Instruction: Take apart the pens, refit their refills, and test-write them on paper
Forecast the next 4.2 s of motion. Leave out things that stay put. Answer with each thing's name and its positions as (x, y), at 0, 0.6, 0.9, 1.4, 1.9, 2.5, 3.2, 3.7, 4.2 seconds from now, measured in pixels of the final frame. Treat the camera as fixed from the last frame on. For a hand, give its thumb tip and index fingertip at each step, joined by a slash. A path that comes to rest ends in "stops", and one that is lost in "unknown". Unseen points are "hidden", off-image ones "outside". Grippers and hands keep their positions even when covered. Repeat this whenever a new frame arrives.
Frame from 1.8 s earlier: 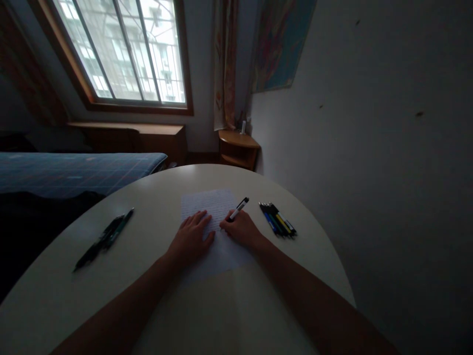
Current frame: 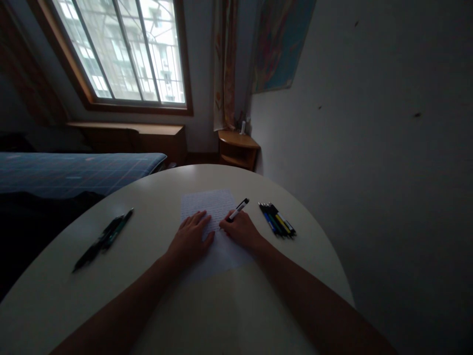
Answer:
white pen with black grip: (236, 211) (238, 210) (239, 211) (228, 222) (224, 222) stops
right hand: (222, 223)/(225, 227) (222, 221)/(224, 226) (222, 213)/(224, 218) (221, 215)/(221, 205) (220, 218)/(219, 202) (226, 215)/(218, 201) (226, 215)/(219, 200) (226, 216)/(217, 202) (225, 217)/(216, 203)

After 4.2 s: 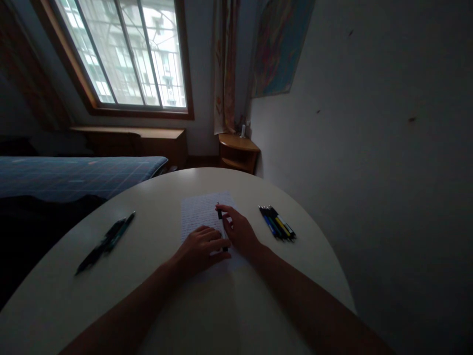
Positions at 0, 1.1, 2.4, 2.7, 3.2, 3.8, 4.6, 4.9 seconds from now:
white pen with black grip: (222, 227) (221, 226) (227, 220) (249, 212) (259, 214) (259, 214) (264, 222) (264, 222)
left hand: (230, 255)/(230, 246) (228, 254)/(225, 248) (228, 256)/(236, 241) (228, 256)/(236, 242) (227, 253)/(234, 243) (215, 233)/(220, 227) (132, 224)/(126, 222) (132, 223)/(128, 222)
right hand: (225, 220)/(216, 206) (224, 219)/(216, 206) (230, 211)/(225, 199) (245, 205)/(244, 193) (258, 212)/(257, 210) (260, 212)/(258, 211) (232, 218)/(229, 213) (232, 219)/(230, 213)

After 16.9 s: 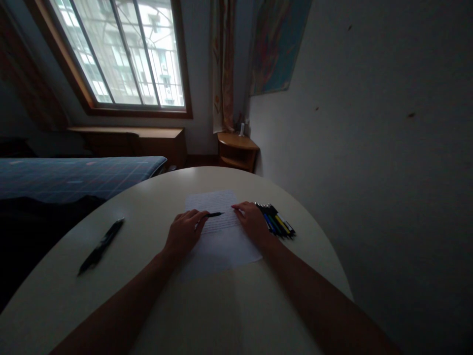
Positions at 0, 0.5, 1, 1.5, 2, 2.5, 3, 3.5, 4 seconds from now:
dark green pen: (208, 216) (208, 216) (209, 215) (209, 216) (210, 219) (204, 220) (199, 221) (195, 219) (194, 219)
left hand: (206, 218)/(209, 214) (206, 218)/(208, 214) (206, 219)/(209, 214) (207, 219)/(209, 214) (209, 222)/(212, 215) (209, 223)/(219, 214) (206, 222)/(216, 215) (203, 221)/(213, 213) (203, 220)/(211, 212)
right hand: (235, 211)/(231, 208) (238, 212)/(234, 209) (238, 213)/(235, 210) (230, 214)/(227, 211) (224, 219)/(224, 217) (223, 218)/(223, 217) (226, 214)/(224, 214) (231, 209)/(229, 209) (234, 210)/(235, 210)

